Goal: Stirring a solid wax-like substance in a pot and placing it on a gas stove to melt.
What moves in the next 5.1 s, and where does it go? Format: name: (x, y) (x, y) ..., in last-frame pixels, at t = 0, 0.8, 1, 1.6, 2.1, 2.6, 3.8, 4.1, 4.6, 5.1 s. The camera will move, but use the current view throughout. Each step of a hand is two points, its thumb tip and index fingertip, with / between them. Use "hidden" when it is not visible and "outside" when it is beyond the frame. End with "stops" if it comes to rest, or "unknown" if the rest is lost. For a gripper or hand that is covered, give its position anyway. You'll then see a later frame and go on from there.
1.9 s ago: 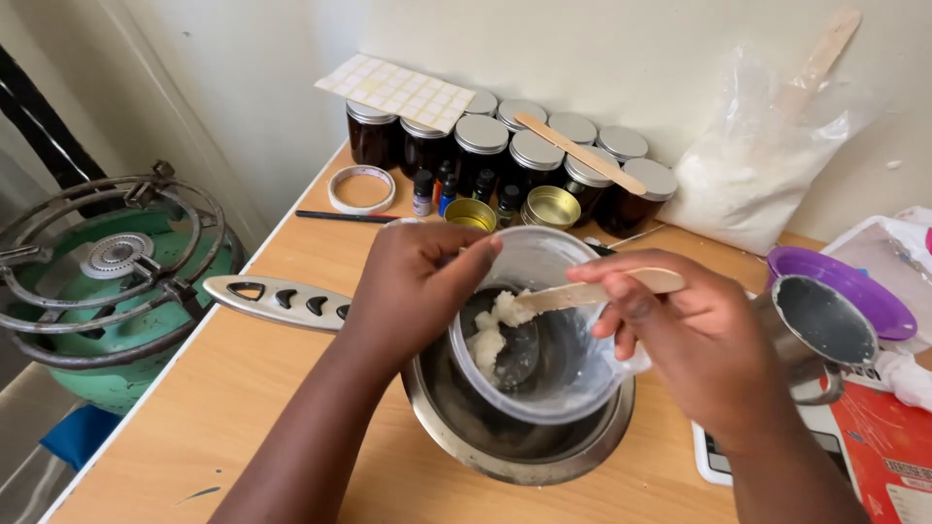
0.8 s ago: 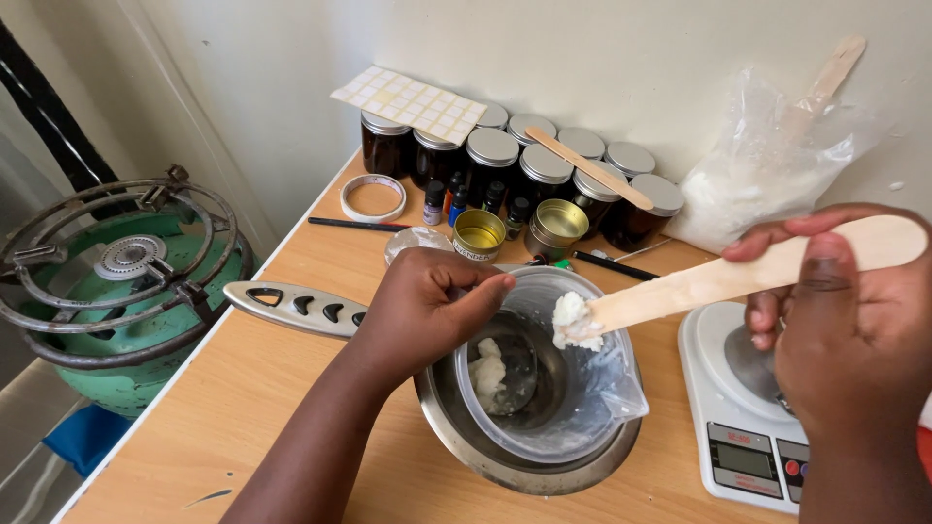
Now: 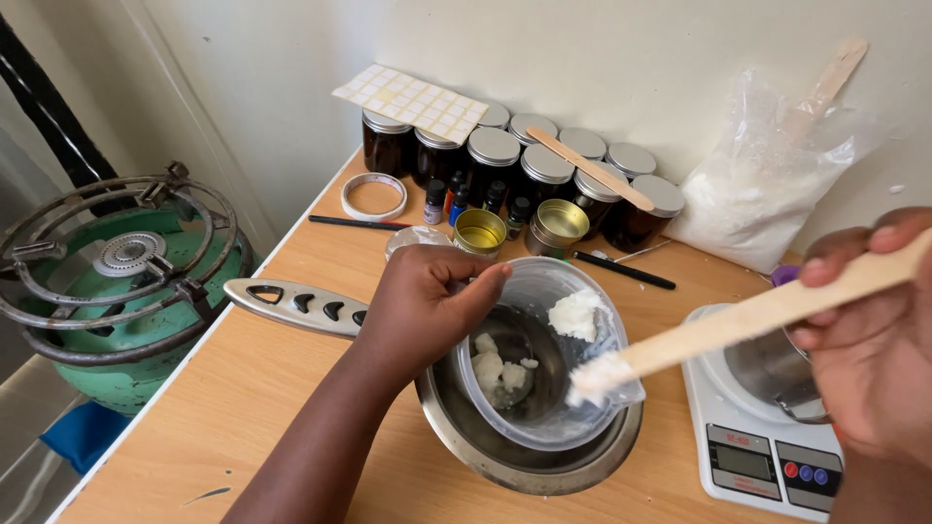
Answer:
wooden stirring stick: (765, 313) (772, 274) (783, 271) (732, 276) (749, 260) (789, 290) (745, 341) (698, 347) (566, 363) (559, 359)
left hand: (506, 268)/(488, 308) (511, 282)/(499, 313) (512, 280)/(486, 319) (501, 267)/(477, 305) (502, 274)/(456, 309) (498, 264)/(474, 304) (504, 268)/(488, 304) (507, 274)/(501, 298) (507, 278)/(500, 304) (510, 282)/(494, 315)
right hand: (931, 251)/(878, 254) (886, 214)/(836, 228) (914, 220)/(864, 229) (859, 228)/(809, 219) (844, 218)/(814, 224) (909, 320)/(849, 334) (869, 336)/(812, 327) (730, 333)/(697, 329) (583, 356)/(556, 348) (566, 370)/(539, 355)

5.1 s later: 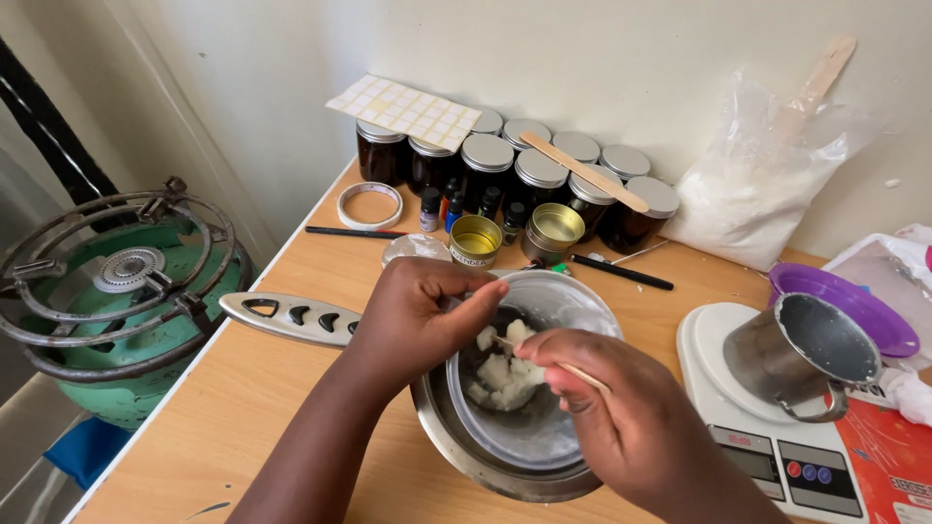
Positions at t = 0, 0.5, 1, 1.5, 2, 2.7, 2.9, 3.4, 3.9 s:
wooden stirring stick: (553, 362) (567, 362) (535, 374) (606, 373) (541, 360) (568, 383) (570, 380) (585, 332) (577, 328)
left hand: (504, 287)/(489, 320) (499, 283)/(478, 321) (499, 281)/(475, 319) (502, 284)/(495, 309) (502, 283)/(474, 322) (495, 284)/(464, 324) (495, 285)/(460, 325) (500, 285)/(483, 323) (498, 282)/(487, 319)
right hand: (561, 373)/(534, 359) (591, 343)/(565, 339) (556, 363)/(521, 360) (629, 373)/(594, 358) (568, 364)/(533, 353) (577, 361)/(549, 368) (556, 392)/(541, 387) (629, 304)/(603, 305) (603, 311)/(596, 303)

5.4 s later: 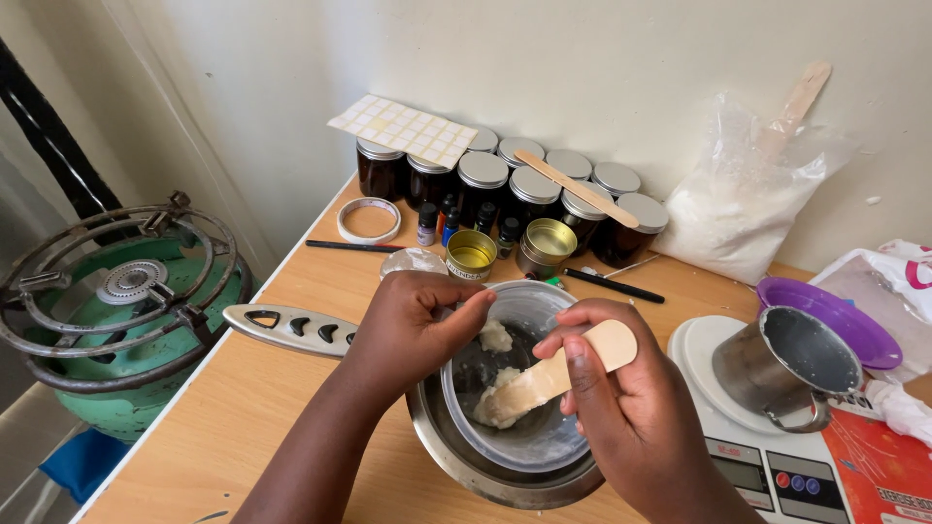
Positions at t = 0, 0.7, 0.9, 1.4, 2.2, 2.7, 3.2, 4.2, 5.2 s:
wooden stirring stick: (556, 374) (558, 370) (557, 371) (557, 374) (571, 367) (554, 357) (570, 357) (590, 370) (602, 378)
left hand: (491, 295)/(471, 332) (491, 296)/(496, 304) (489, 295)/(497, 304) (489, 297)/(497, 299) (495, 300)/(478, 333) (493, 298)/(484, 332) (491, 298)/(469, 334) (494, 300)/(479, 332) (493, 302)/(492, 323)
right hand: (574, 343)/(560, 327) (565, 351)/(547, 332) (564, 349)/(545, 335) (560, 355)/(542, 337) (567, 378)/(545, 361) (567, 351)/(554, 350) (594, 339)/(570, 338) (605, 347)/(576, 353) (612, 350)/(584, 364)

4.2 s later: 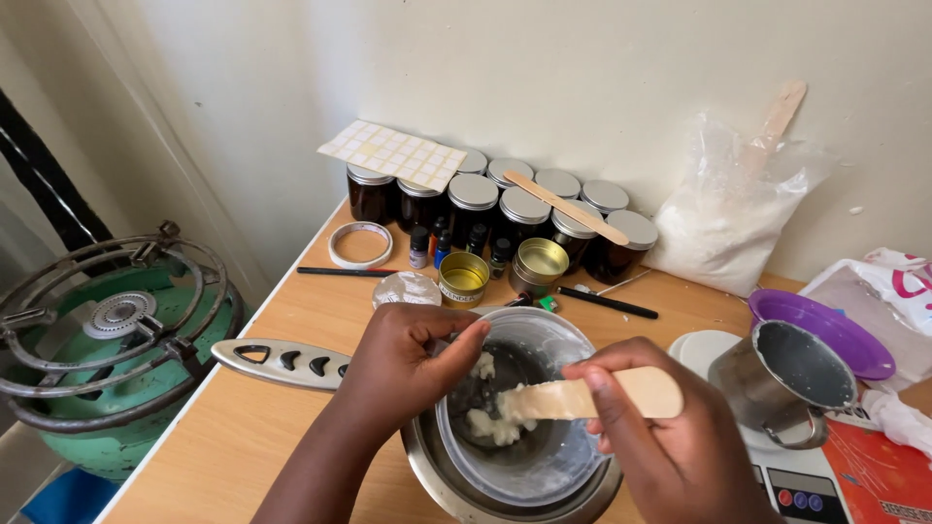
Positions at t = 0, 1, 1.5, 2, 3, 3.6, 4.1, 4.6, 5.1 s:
wooden stirring stick: (585, 397) (597, 405) (565, 406) (564, 399) (584, 406) (551, 417) (532, 421) (591, 380) (563, 387)
left hand: (486, 327)/(472, 360) (486, 329)/(485, 350) (485, 327)/(468, 362) (487, 330)/(464, 365) (495, 335)/(484, 369) (489, 335)/(490, 353) (496, 341)/(504, 343) (491, 337)/(495, 351) (489, 332)/(475, 369)
right hand: (599, 374)/(571, 380) (606, 376)/(579, 390) (566, 384)/(545, 397) (555, 392)/(538, 388) (577, 406)/(555, 397) (549, 406)/(531, 406) (520, 425)/(492, 412) (594, 383)/(567, 361) (590, 363)/(559, 367)

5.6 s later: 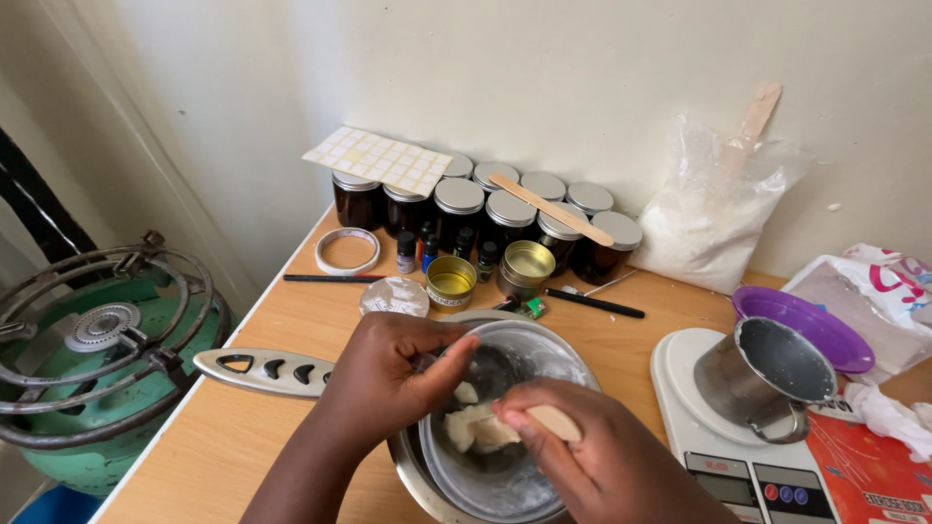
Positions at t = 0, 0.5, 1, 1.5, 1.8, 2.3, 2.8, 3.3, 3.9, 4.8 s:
wooden stirring stick: (521, 426) (516, 420) (533, 402) (546, 385) (599, 379) (570, 398) (533, 387) (563, 389) (566, 395) (561, 386)
left hand: (477, 340)/(468, 369) (476, 336)/(455, 379) (475, 337)/(484, 354) (473, 335)/(454, 369) (468, 333)/(460, 362) (469, 335)/(475, 346) (471, 337)/(446, 375) (471, 335)/(463, 367) stops
right hand: (513, 419)/(497, 420) (516, 408)/(489, 408) (523, 405)/(494, 390) (531, 390)/(515, 378) (613, 356)/(579, 362) (573, 383)/(545, 378) (537, 392)/(514, 372) (573, 378)/(547, 369) (573, 378)/(545, 376) (565, 370)/(541, 367)

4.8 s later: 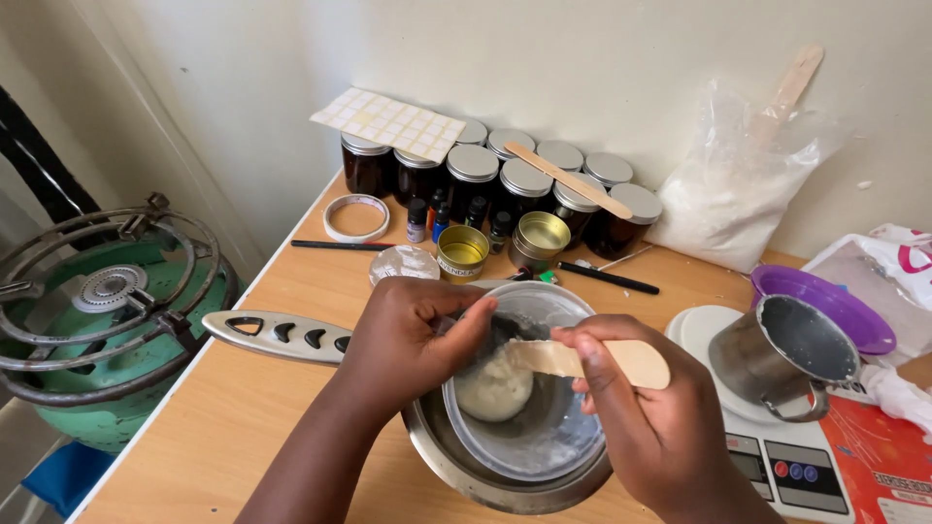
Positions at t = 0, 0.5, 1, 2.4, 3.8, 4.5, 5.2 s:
wooden stirring stick: (582, 361) (565, 366) (537, 392) (583, 335) (565, 381) (652, 325) (650, 349)
clear plastic measuring jug: (527, 381) (529, 386) (534, 390) (533, 391) (531, 390) (531, 405) (532, 387)
left hand: (492, 303)/(483, 332) (496, 305)/(489, 330) (504, 315)/(485, 348) (502, 313)/(506, 324) (499, 310)/(464, 349) (505, 326)/(472, 357) (496, 307)/(471, 347)
right hand: (588, 344)/(561, 341) (558, 370)/(538, 358) (525, 404)/(503, 397) (613, 318)/(612, 305) (572, 404)/(558, 400) (682, 302)/(663, 318) (684, 358)/(660, 346)

